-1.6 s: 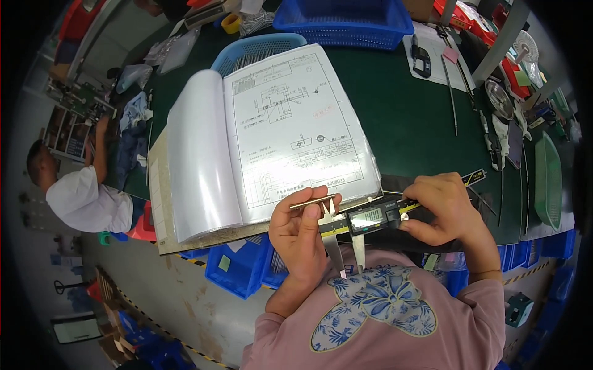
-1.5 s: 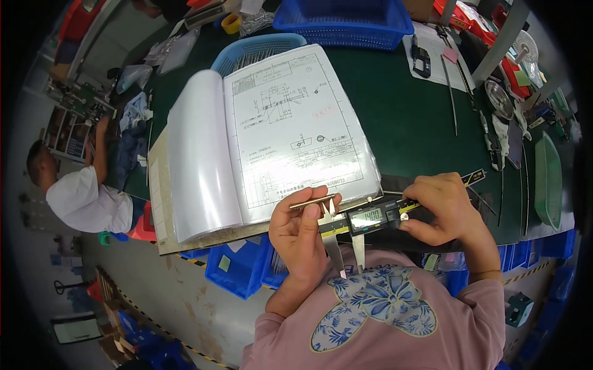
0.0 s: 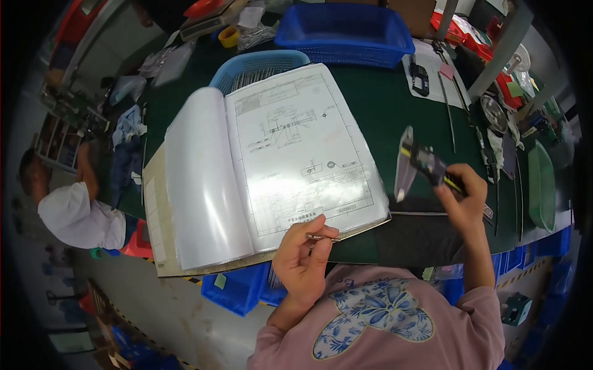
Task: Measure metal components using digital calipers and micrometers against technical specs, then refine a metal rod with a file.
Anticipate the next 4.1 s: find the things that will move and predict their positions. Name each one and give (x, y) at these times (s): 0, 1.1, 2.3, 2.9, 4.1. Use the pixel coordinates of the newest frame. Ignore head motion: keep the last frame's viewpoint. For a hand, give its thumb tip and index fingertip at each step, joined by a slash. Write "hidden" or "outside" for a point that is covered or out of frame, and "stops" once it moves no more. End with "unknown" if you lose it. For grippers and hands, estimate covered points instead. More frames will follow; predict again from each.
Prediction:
digital caliper: (438, 173) (420, 141) (434, 196) (439, 194) (426, 200)
small metal pin: (321, 238) (320, 226) (358, 235) (358, 235) (365, 237)
left hand: (325, 240)/(317, 217) (329, 232)/(322, 207) (361, 233)/(356, 225) (356, 238)/(355, 222) (363, 238)/(354, 227)
right hand: (437, 186)/(447, 172) (418, 146)/(427, 142) (413, 218)/(428, 195) stops

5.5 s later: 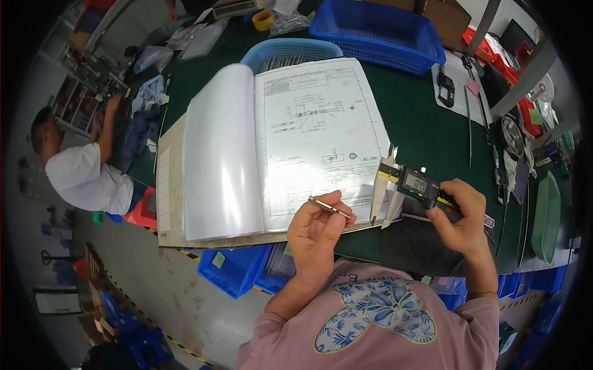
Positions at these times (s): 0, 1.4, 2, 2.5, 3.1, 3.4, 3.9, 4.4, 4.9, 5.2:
digital caliper: (428, 191) (440, 144) (428, 139) stops
small metal pin: (331, 208) (316, 215) (360, 228) (364, 228) (393, 233) (386, 225) (387, 233) (394, 241) stops
black digital micrometer with silver thimble: (446, 87) (446, 87) (443, 86) (460, 100) (500, 165) (473, 189) (449, 201) stops
left hand: (339, 217)/(336, 195) (327, 211)/(309, 176) (362, 236)/(359, 218) (365, 236)/(362, 226) (391, 239)/(394, 226) (383, 227)/(390, 221) (385, 232)/(392, 227) (391, 242)/(399, 236) stops
right hand: (430, 210)/(440, 192) (421, 145)/(430, 142) (444, 92)/(452, 88) (463, 84)/(462, 97) (509, 153)/(494, 139) (499, 171)/(465, 165) (487, 143)/(435, 186) (475, 142)/(432, 191) stops

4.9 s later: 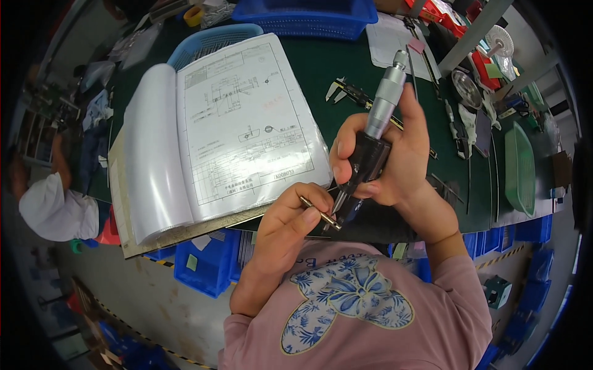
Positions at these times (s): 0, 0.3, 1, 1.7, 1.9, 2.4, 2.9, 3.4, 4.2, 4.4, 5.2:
small metal pin: (321, 213) (319, 212) (323, 215) (318, 212) (323, 212) (321, 216) (303, 196) (311, 195) (306, 197) (291, 196) (288, 193)
black digital micrometer with silver thimble: (368, 157) (367, 158) (370, 163) (373, 155) (366, 155) (355, 162) (378, 146) (383, 154) (346, 157) (345, 154) (350, 140)
left hand: (314, 212)/(326, 207) (313, 213)/(324, 206) (318, 213)/(329, 208) (312, 213)/(323, 203) (319, 216)/(326, 203) (318, 217)/(327, 209) (297, 217)/(297, 167) (329, 223)/(296, 167) (322, 224)/(296, 169) (311, 223)/(281, 166) (280, 201)/(293, 177)
right hand: (401, 86)/(346, 149) (399, 88)/(345, 150) (413, 90)/(347, 155) (400, 91)/(341, 148) (398, 89)/(348, 138) (393, 91)/(347, 146) (383, 87)/(320, 134) (408, 101)/(345, 138) (423, 110)/(355, 145) (407, 109)/(348, 143) (380, 93)/(337, 126)

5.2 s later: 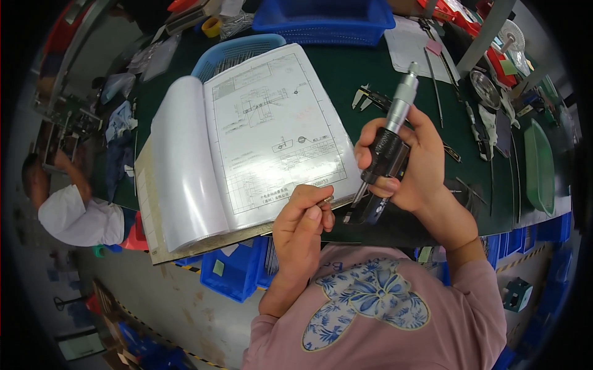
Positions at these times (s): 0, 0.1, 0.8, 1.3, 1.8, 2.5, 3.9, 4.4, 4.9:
small metal pin: (323, 202) (331, 210) (345, 228) (350, 230) (348, 232) hidden (347, 234) (350, 236) (336, 223)
black digital micrometer with silver thimble: (386, 155) (383, 155) (381, 172) (385, 174) (378, 175) stops
left hand: (316, 210)/(328, 186) (320, 214)/(335, 199) (349, 233)/(352, 227) (354, 234)/(356, 231) (349, 235)/(351, 230) unknown
right hand: (407, 103)/(369, 138) (402, 103)/(366, 139) (401, 103)/(357, 161) (405, 105)/(368, 169) (400, 108)/(355, 167) (399, 105)/(354, 170) (393, 104)/(344, 170) (387, 103)/(346, 168) (396, 105)/(344, 169)

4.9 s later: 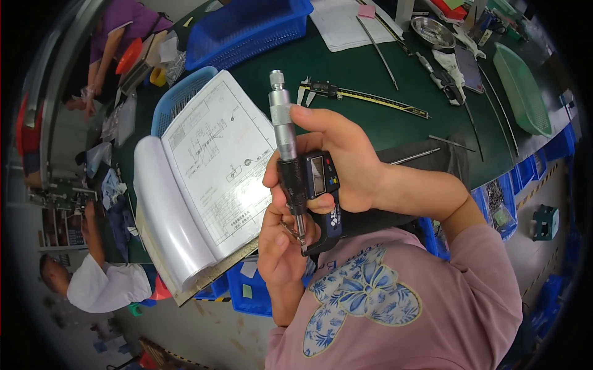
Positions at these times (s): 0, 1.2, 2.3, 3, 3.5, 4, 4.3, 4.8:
small metal pin: (293, 233) (298, 227) (270, 231) (236, 244) (227, 243) (258, 220) (262, 232) (258, 224)
black digital micrometer with silver thimble: (304, 179) (301, 176) (319, 129) (342, 41) (341, 41) (345, 45) stops
gray digital micrometer: (445, 84) (445, 84) (445, 84) (445, 84) (445, 84) (444, 84) (435, 77) (429, 74)
left hand: (276, 237)/(291, 204) (292, 232)/(297, 210) (273, 238)/(269, 223) (238, 251)/(223, 225) (233, 244)/(206, 220) (270, 221)/(240, 194) (272, 233)/(253, 214) (267, 223)/(255, 215)
right hand: (299, 103)/(272, 185) (313, 97)/(283, 172) (349, 75)/(308, 102) (339, 29)/(340, 33) (339, 35)/(350, 36) (447, 90)/(447, 77) (445, 82)/(444, 69) (424, 67)/(434, 70)

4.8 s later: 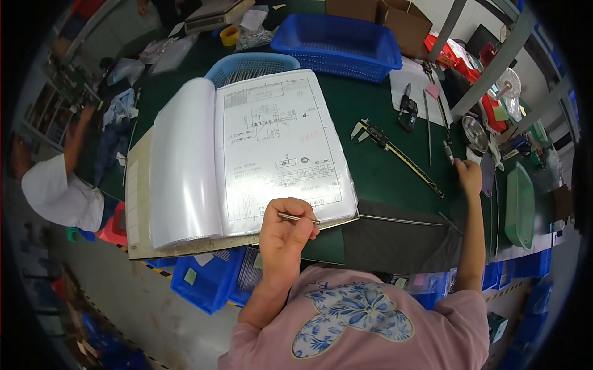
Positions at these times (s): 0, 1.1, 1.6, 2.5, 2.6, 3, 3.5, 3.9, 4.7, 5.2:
small metal pin: (298, 218) (348, 230) (346, 231) (343, 224) (342, 225) (335, 225) (337, 226) (339, 227) (330, 220) (332, 221)
gray digital micrometer: (458, 165) (403, 199) (404, 199) (400, 198) (399, 199) (392, 197) (391, 195) (391, 196) (383, 191) (381, 191)
left hand: (310, 220)/(298, 208) (358, 238)/(349, 224) (358, 242)/(347, 223) (351, 232)/(345, 219) (351, 231)/(345, 219) (346, 231)/(338, 219) (346, 231)/(339, 218) (348, 234)/(340, 218) (339, 228)/(331, 212) (340, 228)/(333, 213)
right hand: (456, 157)/(461, 164) (413, 151)/(375, 184) (415, 148)/(372, 184) (415, 154)/(375, 188) (414, 153)/(374, 187) (403, 150)/(365, 185) (402, 150)/(363, 178) (402, 147)/(365, 182) (392, 148)/(356, 180) (389, 153)/(358, 179)

